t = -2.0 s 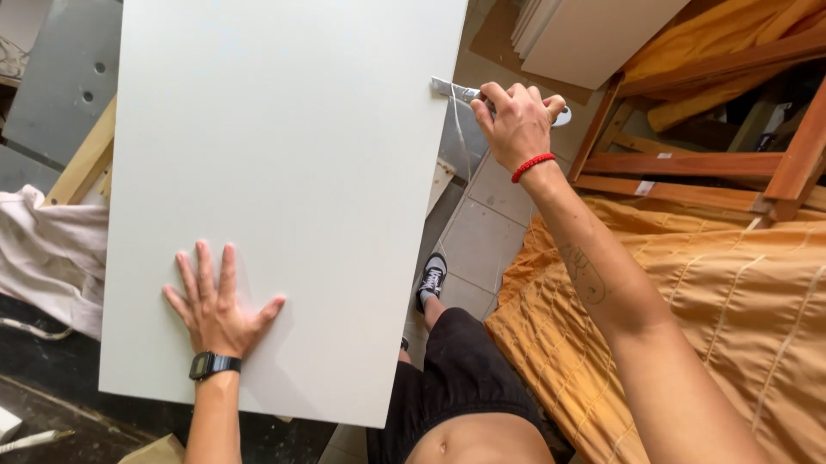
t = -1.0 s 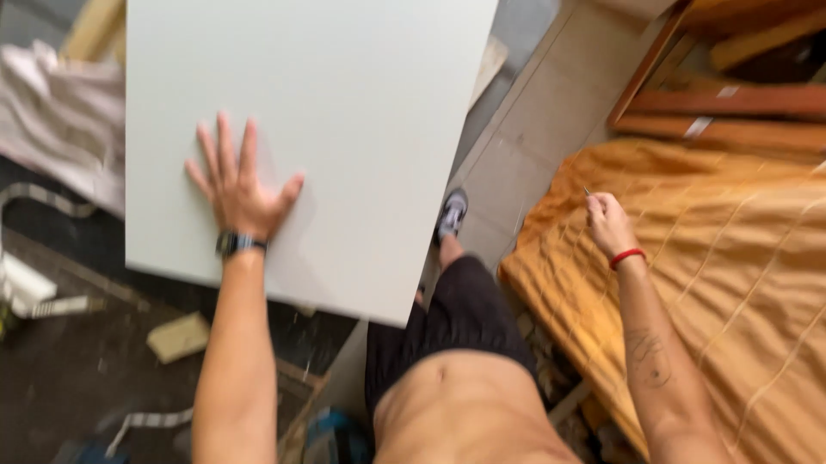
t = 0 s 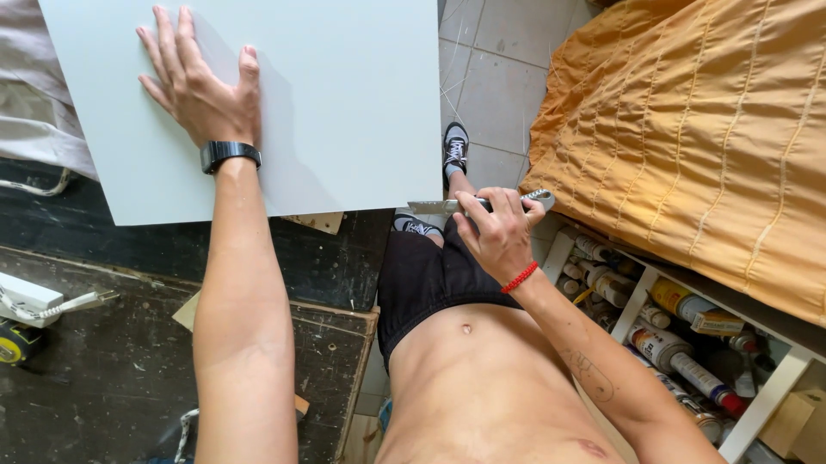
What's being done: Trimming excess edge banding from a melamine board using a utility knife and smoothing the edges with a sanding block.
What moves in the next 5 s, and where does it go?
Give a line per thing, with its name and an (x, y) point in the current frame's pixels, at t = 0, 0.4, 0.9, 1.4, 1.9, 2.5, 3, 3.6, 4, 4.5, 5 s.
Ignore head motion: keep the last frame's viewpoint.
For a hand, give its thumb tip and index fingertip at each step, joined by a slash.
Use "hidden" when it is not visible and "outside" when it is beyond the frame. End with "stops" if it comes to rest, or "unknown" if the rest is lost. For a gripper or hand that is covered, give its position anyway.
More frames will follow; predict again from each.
silver utility knife: (481, 204) (483, 187) (483, 139) (479, 70) outside outside outside outside outside outside (370, 162)
left hand: (245, 44)/(180, 8) (243, 45)/(179, 7) (240, 37)/(178, 1) (242, 34)/outside (239, 24)/outside (234, 16)/outside outside outside (228, 9)/outside (230, 41)/(179, 15) (324, 358)/(310, 349)
right hand: (460, 207)/(459, 197) (459, 195)/(458, 178) (461, 141)/(459, 130) (458, 71)/(458, 56) outside outside outside outside outside outside (335, 162)/(374, 204)

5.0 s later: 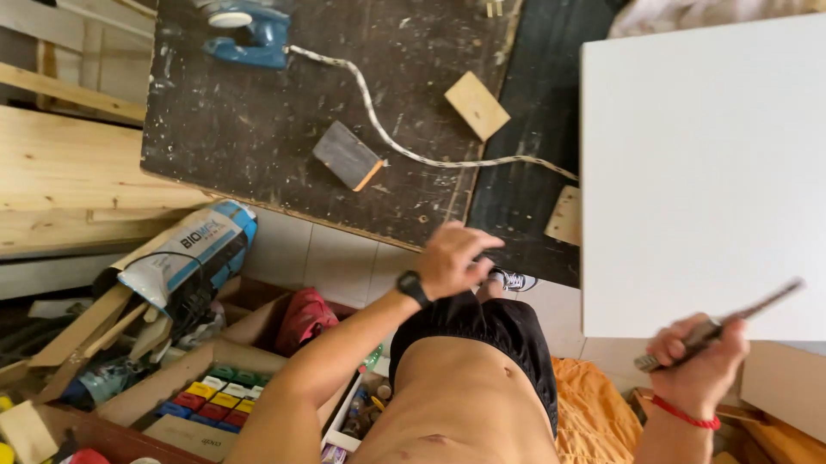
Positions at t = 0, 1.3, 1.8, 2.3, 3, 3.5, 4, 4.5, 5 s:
silver utility knife: (714, 331) hidden (422, 205) stops
gray and orange sanding block: (348, 156) (449, 196) (555, 332) (591, 346) (586, 335) (608, 341) (625, 335) (695, 340) hidden
left hand: (489, 257)/(500, 245) (473, 250)/(454, 171) (581, 387)/(640, 328) (773, 238)/(798, 159) (754, 219)/(796, 146) (759, 221)/(808, 154) (756, 224)/(813, 158) (753, 223)/(810, 157) (656, 342)/(715, 326)
right hand: (736, 316)/(684, 337) (419, 216)/(420, 214) (601, 369)/(613, 335) (631, 380)/(682, 380) (642, 376)/(662, 355) (677, 394)/(682, 359) (696, 388)/(703, 350) (733, 381)/(746, 351) unknown

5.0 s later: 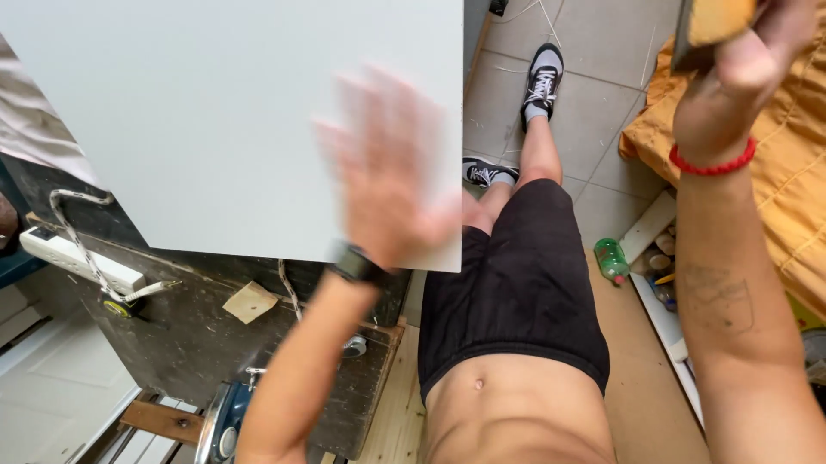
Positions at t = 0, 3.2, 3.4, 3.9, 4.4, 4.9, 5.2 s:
left hand: (460, 202)/(421, 125) outside outside outside outside outside outside

